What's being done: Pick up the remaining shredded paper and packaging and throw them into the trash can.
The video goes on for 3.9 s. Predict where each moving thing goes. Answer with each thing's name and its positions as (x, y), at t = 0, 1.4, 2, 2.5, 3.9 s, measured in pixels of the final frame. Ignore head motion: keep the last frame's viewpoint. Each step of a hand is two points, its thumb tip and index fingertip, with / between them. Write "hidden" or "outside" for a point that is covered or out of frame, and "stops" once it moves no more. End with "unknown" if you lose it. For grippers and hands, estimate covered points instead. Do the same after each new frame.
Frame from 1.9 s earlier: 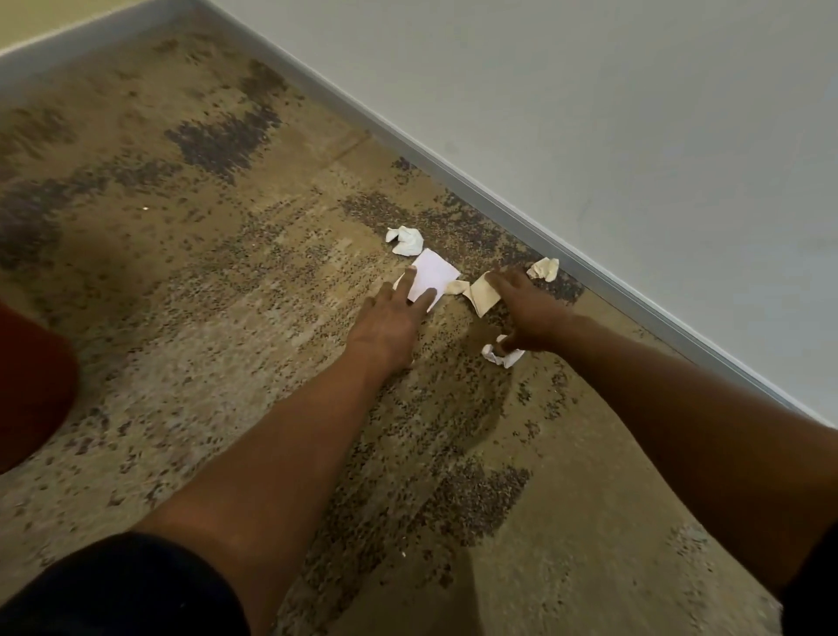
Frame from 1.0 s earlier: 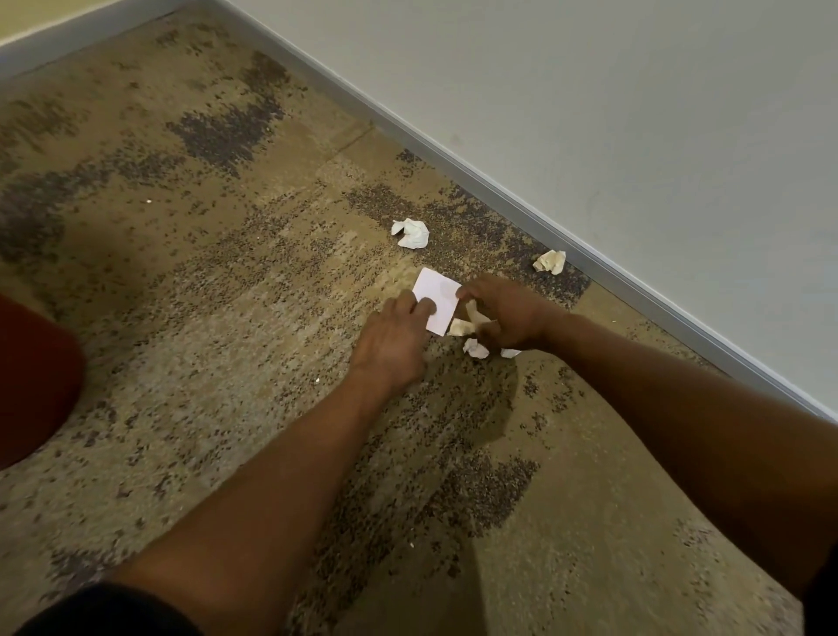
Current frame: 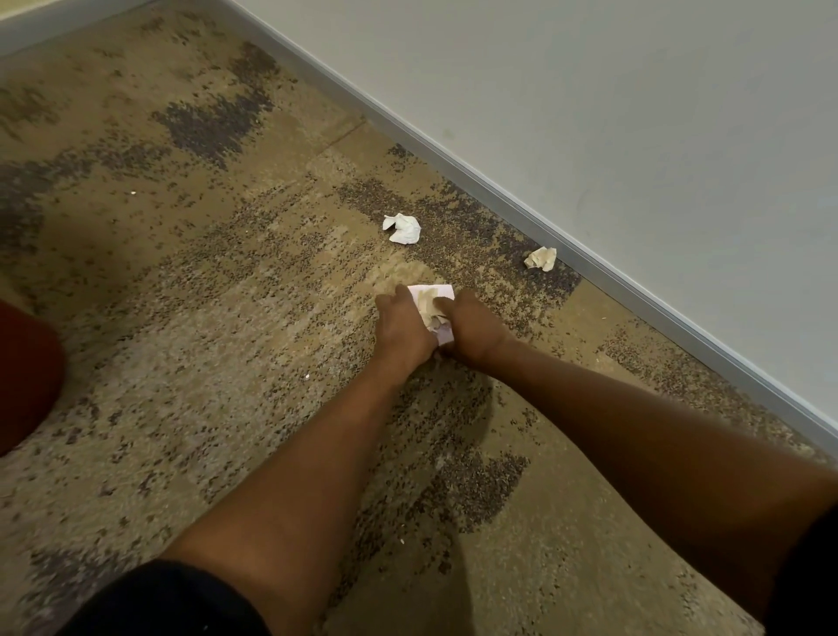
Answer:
flat white paper square: (431, 296) hidden hidden (423, 331) (448, 323)
bunch of tan and white paper scraps: (436, 319) outside hidden hidden hidden
left hand: (441, 331)/(411, 298) outside outside (221, 265)/(224, 221) (433, 328)/(424, 281)
right hand: (434, 346)/(438, 313) outside outside (273, 227)/(266, 186) (539, 279)/(526, 268)

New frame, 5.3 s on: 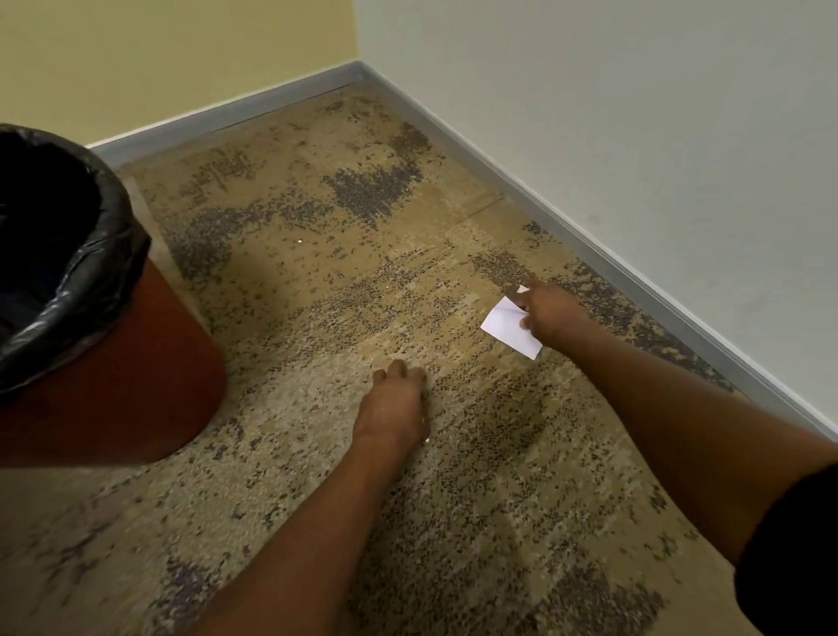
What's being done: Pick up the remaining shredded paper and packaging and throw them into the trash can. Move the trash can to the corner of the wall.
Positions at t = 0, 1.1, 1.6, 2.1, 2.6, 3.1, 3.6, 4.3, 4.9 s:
flat white paper square: (512, 328) outside outside outside outside (5, 344) (2, 316) outside (142, 81)
crumpled white paper: (524, 290) outside outside hidden hidden hidden hidden hidden hidden
red trash can with black liner: (85, 315) (85, 315) (85, 315) (85, 315) (85, 315) (52, 317) (31, 326) (20, 322) (153, 127)
left hand: (415, 400)/(417, 368) outside outside outside outside outside outside outside outside
right hand: (530, 321)/(517, 299) (23, 209)/(9, 165) outside outside (56, 247)/(36, 228) (106, 191)/(110, 215) (108, 189)/(109, 143) (110, 200)/(115, 212) (228, 10)/(255, 0)

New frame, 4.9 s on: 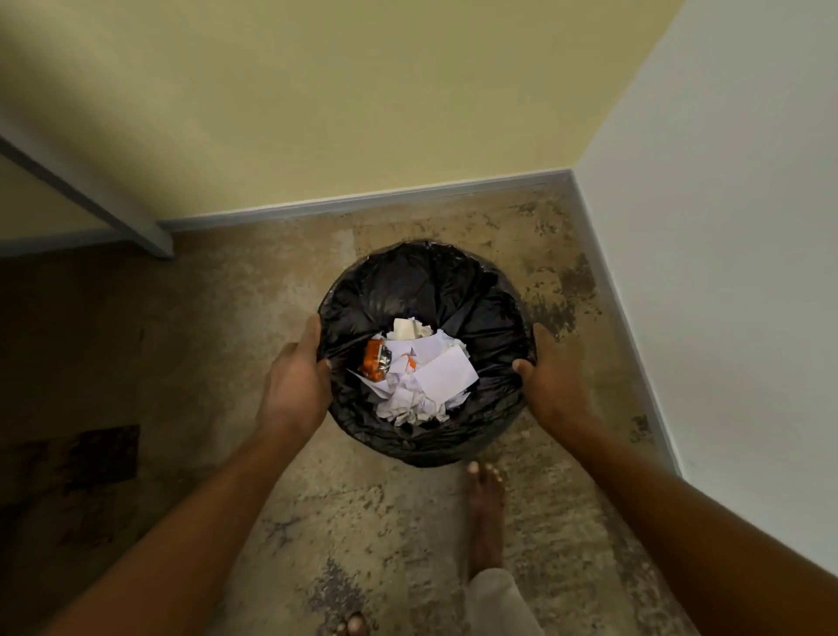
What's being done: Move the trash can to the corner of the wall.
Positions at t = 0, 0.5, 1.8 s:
flat white paper square: (445, 374) (550, 259) (563, 244)
red trash can with black liner: (426, 354) (545, 228) (552, 214)
left hand: (322, 359)/(317, 309) (459, 234)/(464, 194) (536, 315)/(513, 256)
right hand: (518, 354)/(534, 322) (619, 237)/(624, 231) (562, 298)/(587, 262)

